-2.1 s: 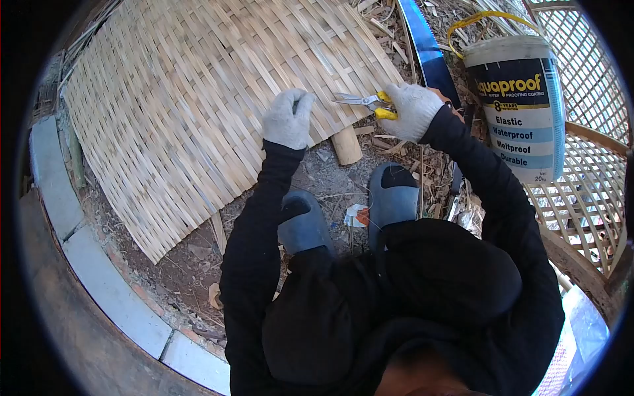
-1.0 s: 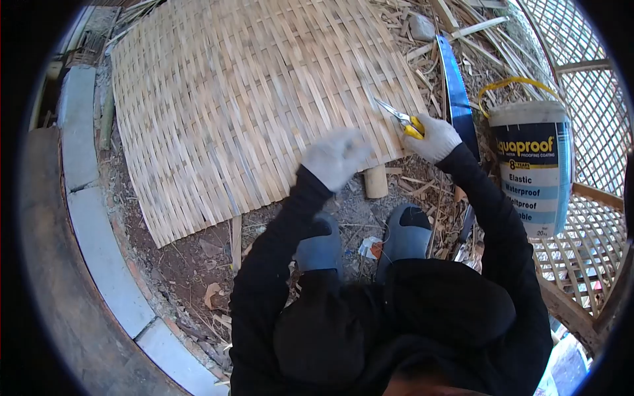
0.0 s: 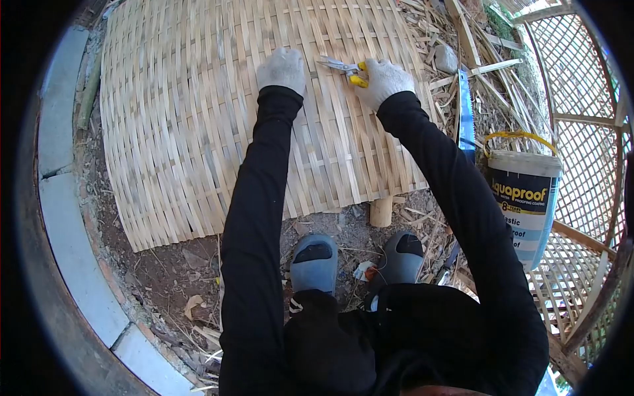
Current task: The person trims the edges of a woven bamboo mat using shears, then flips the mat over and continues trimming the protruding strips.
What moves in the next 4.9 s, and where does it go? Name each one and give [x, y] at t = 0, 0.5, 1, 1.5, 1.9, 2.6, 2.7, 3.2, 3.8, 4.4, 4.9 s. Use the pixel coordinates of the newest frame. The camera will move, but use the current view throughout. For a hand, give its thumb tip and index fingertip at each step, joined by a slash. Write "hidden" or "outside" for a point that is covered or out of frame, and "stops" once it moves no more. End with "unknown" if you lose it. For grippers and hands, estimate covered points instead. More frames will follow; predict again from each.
yellow-handled shears: [355, 70] [347, 68] [347, 70] [344, 53] [416, 53] [426, 64] [409, 57] [400, 59] [406, 32] stops
left hand: [300, 60]/[295, 60] [303, 63]/[300, 62] [305, 56]/[305, 59] [288, 48]/[290, 49] [406, 88]/[397, 93] [357, 39]/[348, 39] [356, 37]/[347, 39] [342, 15]/[337, 19] [361, 31]/[349, 31] [360, 23]/[351, 22] [356, 26]/[345, 28]
right hand: [355, 81]/[370, 69] [348, 77]/[363, 72] [358, 74]/[369, 66] [356, 61]/[360, 53] [407, 54]/[401, 65] [420, 66]/[407, 76] [405, 61]/[393, 73] [394, 62]/[385, 76] [398, 29]/[387, 39] stops

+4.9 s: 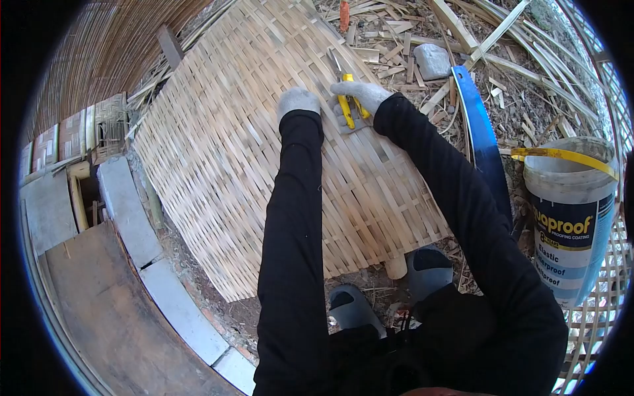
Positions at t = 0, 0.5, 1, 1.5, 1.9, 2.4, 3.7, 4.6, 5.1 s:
yellow-handled shears: [346, 80] [329, 69] [329, 72] [328, 73] [330, 67] [338, 73] [246, 146] stops
left hand: [309, 93]/[304, 96] [284, 86]/[287, 85] [285, 84]/[287, 82] [285, 84]/[287, 80] [284, 103]/[289, 104] [416, 115]/[403, 81] [278, 214]/[257, 210] stops
right hand: [331, 87]/[333, 102] [339, 78]/[345, 62] [339, 65]/[339, 55] [338, 64]/[340, 58] [339, 70]/[344, 61] [333, 87]/[342, 70] [247, 157]/[251, 159] [244, 155]/[247, 161] [242, 154]/[248, 162]

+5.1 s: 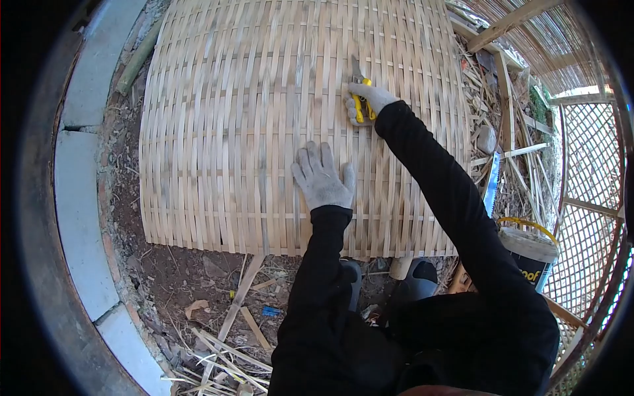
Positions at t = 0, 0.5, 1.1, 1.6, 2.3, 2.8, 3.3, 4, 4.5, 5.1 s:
yellow-handled shears: [362, 83] [384, 73] [361, 74] [366, 73] [365, 79] [394, 68] [389, 76] [384, 72] [375, 70] [393, 68]
right hand: [350, 84]/[351, 95] [375, 67]/[369, 73] [347, 77]/[351, 88] [352, 79]/[358, 92] [354, 88]/[368, 102] [389, 74]/[403, 81] [392, 85]/[404, 79] [382, 82]/[395, 81] [375, 81]/[390, 88] [380, 78]/[393, 91]

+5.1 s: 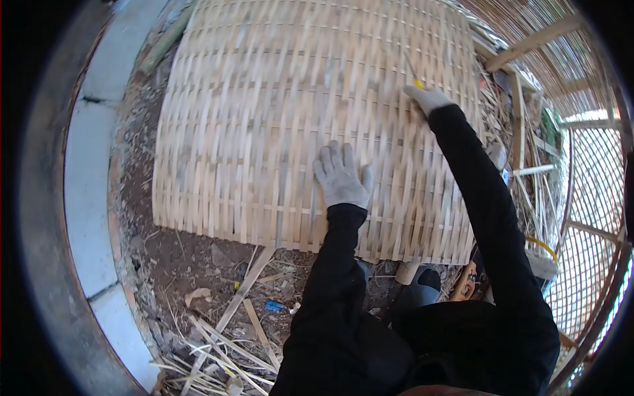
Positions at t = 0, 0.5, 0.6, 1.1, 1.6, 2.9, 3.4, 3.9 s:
yellow-handled shears: [417, 80] [427, 194] [431, 205] [441, 222] [428, 224] [426, 222] [289, 165] [225, 146]
left hand: [367, 168]/[347, 146] [367, 170]/[345, 149] [365, 170]/[347, 151] [209, 127]/[198, 130] [202, 122]/[203, 123] [189, 158]/[190, 157] [179, 140]/[184, 138] [182, 139]/[185, 138]
right hand: [405, 88]/[415, 102] [415, 201]/[413, 207] [420, 211]/[419, 214] [432, 228]/[428, 231] [416, 230]/[427, 230] [418, 233]/[424, 231] [282, 180]/[300, 171] [219, 157]/[224, 168]

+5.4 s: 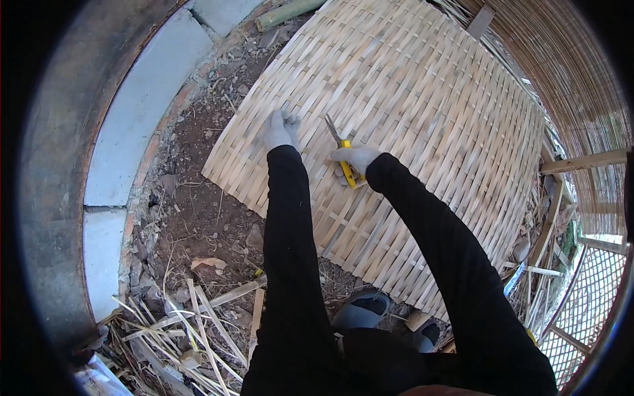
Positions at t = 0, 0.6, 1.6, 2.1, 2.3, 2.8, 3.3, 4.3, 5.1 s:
yellow-handled shears: [342, 145] [326, 137] [316, 131] [335, 157] [396, 238] [447, 325] [443, 327] [439, 335] [437, 335]
left hand: [278, 111]/[281, 113] [276, 113]/[279, 115] [277, 112]/[281, 114] [280, 111]/[285, 113] [282, 106]/[289, 114] [168, 219]/[151, 213] [264, 202]/[258, 191] [278, 146]/[281, 140] [204, 193]/[194, 185]
right hand: [331, 152]/[337, 165] [316, 143]/[318, 157] [306, 138]/[312, 149] [327, 168]/[335, 180] [384, 247]/[389, 255] [440, 332]/[437, 330] [434, 336]/[434, 329] [433, 344]/[436, 334] [429, 345]/[434, 329]

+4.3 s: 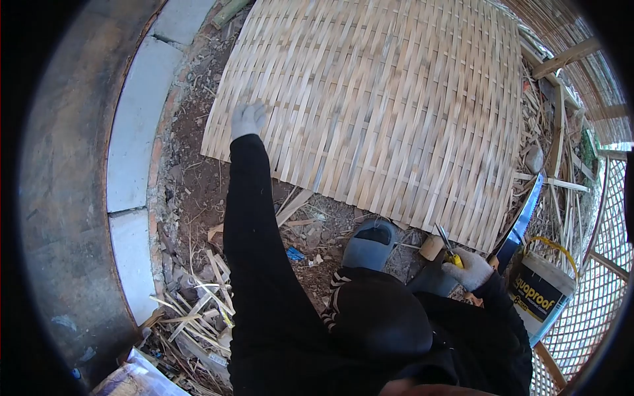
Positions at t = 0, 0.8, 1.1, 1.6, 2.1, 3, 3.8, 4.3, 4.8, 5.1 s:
yellow-handled shears: [453, 256] [449, 256] [444, 257] [438, 246] [436, 248] [437, 242] [435, 244] [447, 244] [450, 237] [439, 243]
woven bamboo mat: [378, 91] [378, 91] [378, 91] [378, 91] [378, 91] [378, 91] [378, 91] [386, 80] [396, 70] [394, 72]
left hand: [249, 106]/[252, 102] [201, 165]/[192, 162] [264, 127]/[260, 124] [280, 114]/[274, 119] [260, 131]/[259, 131] [222, 197]/[217, 189] [219, 205]/[203, 201] [291, 178]/[296, 180] [325, 192]/[331, 188] [333, 195]/[337, 189]
right hand: [447, 267]/[451, 258] [441, 267]/[446, 250] [436, 269]/[442, 255] [435, 262]/[441, 243] [433, 263]/[442, 248] [433, 258]/[440, 237] [431, 257]/[436, 244] [440, 257]/[440, 245] [444, 252]/[448, 243] [434, 257]/[440, 245]

